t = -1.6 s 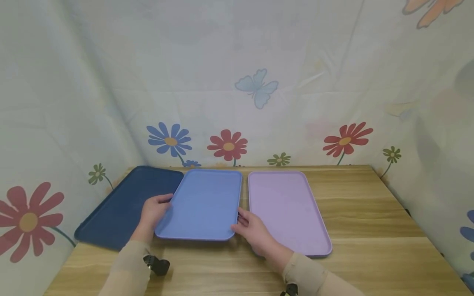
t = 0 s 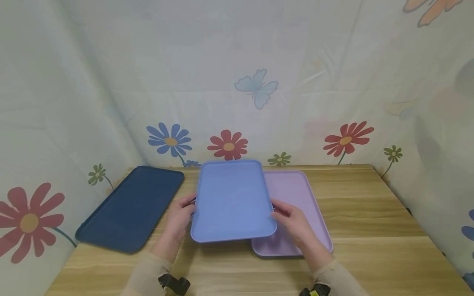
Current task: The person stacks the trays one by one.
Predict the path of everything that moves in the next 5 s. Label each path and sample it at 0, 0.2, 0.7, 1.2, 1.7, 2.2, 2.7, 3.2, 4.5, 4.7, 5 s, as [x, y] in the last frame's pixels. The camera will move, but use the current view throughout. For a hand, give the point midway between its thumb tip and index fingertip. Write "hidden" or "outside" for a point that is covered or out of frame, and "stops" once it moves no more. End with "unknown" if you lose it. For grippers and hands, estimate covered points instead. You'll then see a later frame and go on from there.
light blue tray: [233, 198] [238, 198] [251, 199] [261, 199] [271, 201] [277, 201] [283, 204] [286, 206] stops
left hand: [193, 199] [199, 199] [211, 200] [221, 201] [229, 201] [235, 201] [240, 205] [245, 206] [247, 209] stops
right hand: [266, 206] [273, 204] [286, 207] [296, 207] [305, 207] [310, 206] [315, 208] [316, 211] stops

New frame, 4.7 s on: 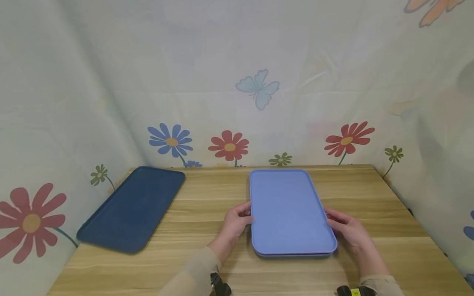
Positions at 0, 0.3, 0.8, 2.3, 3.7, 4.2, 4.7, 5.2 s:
left hand: [248, 209] [248, 210] [248, 210] [242, 210] [198, 204] [180, 202] [170, 201] [161, 199]
right hand: [317, 214] [316, 214] [317, 215] [323, 210] [302, 208] [287, 209] [273, 210] [260, 211]

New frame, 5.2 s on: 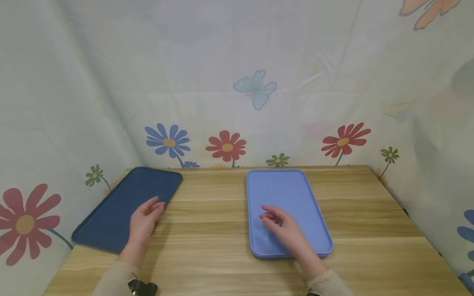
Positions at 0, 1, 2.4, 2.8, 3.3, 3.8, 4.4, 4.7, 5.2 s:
dark navy tray: [130, 208] [130, 208] [134, 207] [142, 208] [160, 208] [176, 211] [183, 213] stops
left hand: [158, 200] [156, 204] [160, 213] [168, 214] [184, 219] [199, 223] [206, 225] [199, 215] [178, 207]
right hand: [257, 212] [236, 219] [208, 214] [208, 210] [210, 210] [216, 207] stops

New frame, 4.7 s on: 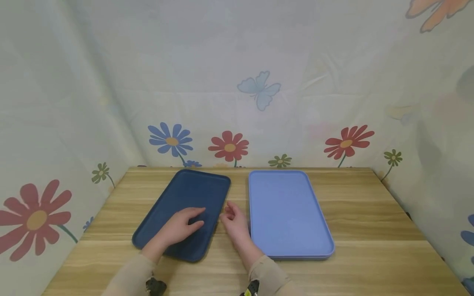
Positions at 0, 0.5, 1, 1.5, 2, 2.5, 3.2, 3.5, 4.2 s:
left hand: [200, 214] [179, 206] [162, 199] [150, 198] [151, 204] [154, 206] stops
right hand: [220, 207] [218, 208] [217, 211] [213, 214] [210, 220] [210, 221] [211, 220] [212, 219] [216, 214]

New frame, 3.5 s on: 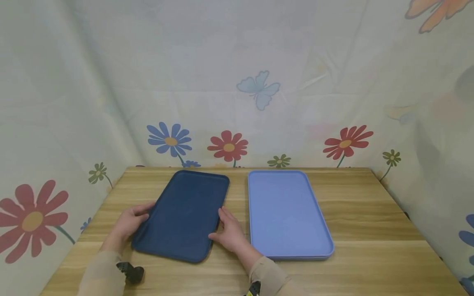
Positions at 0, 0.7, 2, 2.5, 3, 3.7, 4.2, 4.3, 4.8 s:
dark navy tray: [184, 214] [187, 213] [193, 208] [208, 205] [226, 206] [247, 204] [257, 205] [259, 205] [269, 205]
left hand: [150, 208] [152, 210] [153, 208] [167, 207] [184, 210] [205, 209] [215, 208] [217, 208] [228, 207]
right hand: [211, 220] [215, 214] [226, 208] [242, 203] [258, 204] [278, 204] [288, 204] [290, 204] [300, 205]

